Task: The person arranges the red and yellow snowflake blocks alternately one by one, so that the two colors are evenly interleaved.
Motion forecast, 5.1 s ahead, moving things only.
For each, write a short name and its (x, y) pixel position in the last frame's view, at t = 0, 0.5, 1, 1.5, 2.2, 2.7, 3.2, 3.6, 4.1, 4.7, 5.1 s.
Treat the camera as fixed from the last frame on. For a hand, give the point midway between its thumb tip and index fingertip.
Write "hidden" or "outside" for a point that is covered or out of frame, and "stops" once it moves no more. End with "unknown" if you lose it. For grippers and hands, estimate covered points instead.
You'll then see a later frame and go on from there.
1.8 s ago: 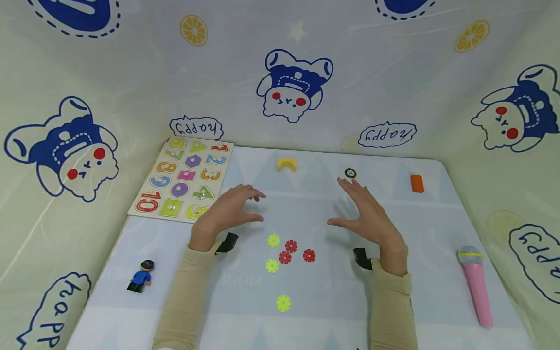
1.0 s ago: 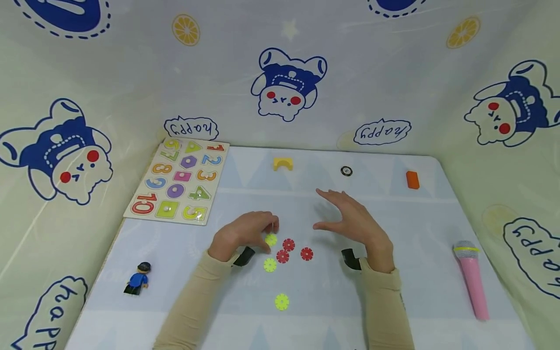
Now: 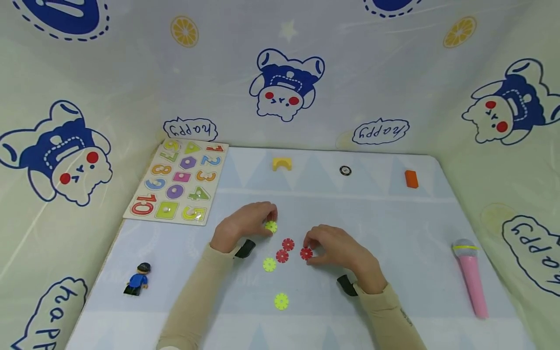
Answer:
yellow snowflake block: (271, 227) (265, 191) stops
red snowflake block: (306, 254) (306, 253) (306, 253) (306, 252) (307, 253) (307, 252) (303, 223) (288, 195) (280, 192) stops
left hand: (270, 229) (265, 195) stops
right hand: (306, 258) (305, 257) (306, 257) (303, 258) (305, 256) (305, 256) (300, 228) (285, 198) (277, 196) (274, 194) (276, 199)

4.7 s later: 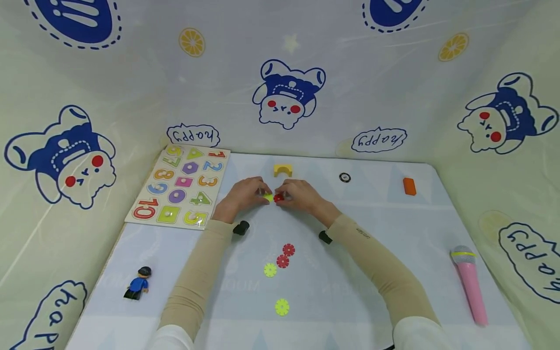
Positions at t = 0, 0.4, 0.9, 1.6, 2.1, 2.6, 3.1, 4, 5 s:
yellow snowflake block: (270, 269) (270, 269) (270, 269) (270, 275) (269, 272) (285, 214) (288, 202) stops
left hand: (267, 200) (269, 200) (279, 201) (279, 201) (278, 201) (278, 201) (278, 201) (286, 201) (289, 203)
right hand: (275, 199) (277, 205) (271, 276) (266, 279) (266, 274) (281, 217) (285, 204) (293, 220) (290, 258)

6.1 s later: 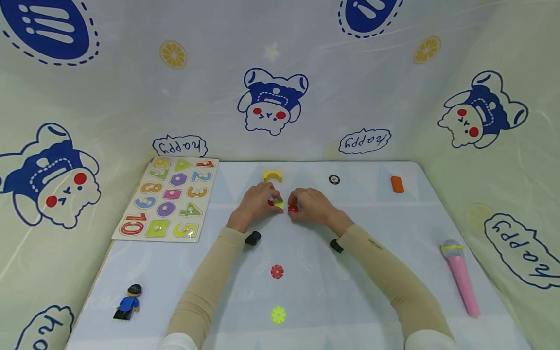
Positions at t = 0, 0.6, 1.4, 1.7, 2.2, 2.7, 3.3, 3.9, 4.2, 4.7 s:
yellow snowflake block: (278, 315) (278, 315) (278, 315) (278, 315) (278, 315) (279, 317) (277, 292) (302, 209) stops
right hand: (289, 211) (291, 212) (274, 243) (263, 297) (267, 306) (275, 322) (274, 296) (299, 214) (298, 210) (294, 212)

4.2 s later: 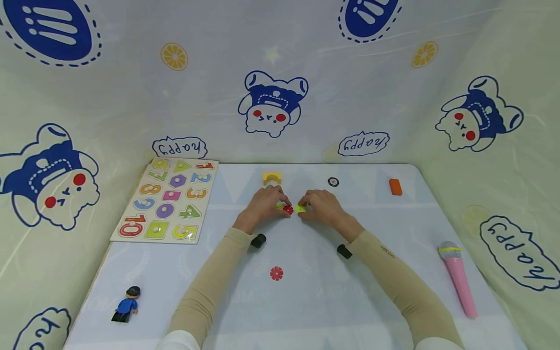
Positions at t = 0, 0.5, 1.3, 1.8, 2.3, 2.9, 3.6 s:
red snowflake block: (277, 273) (277, 273) (277, 273) (278, 278) (280, 276) (301, 232) (311, 211)
left hand: (288, 213) (288, 212) (302, 213) stops
right hand: (297, 212) (294, 213) (276, 282) (275, 283) (277, 278) (299, 235) (309, 213)

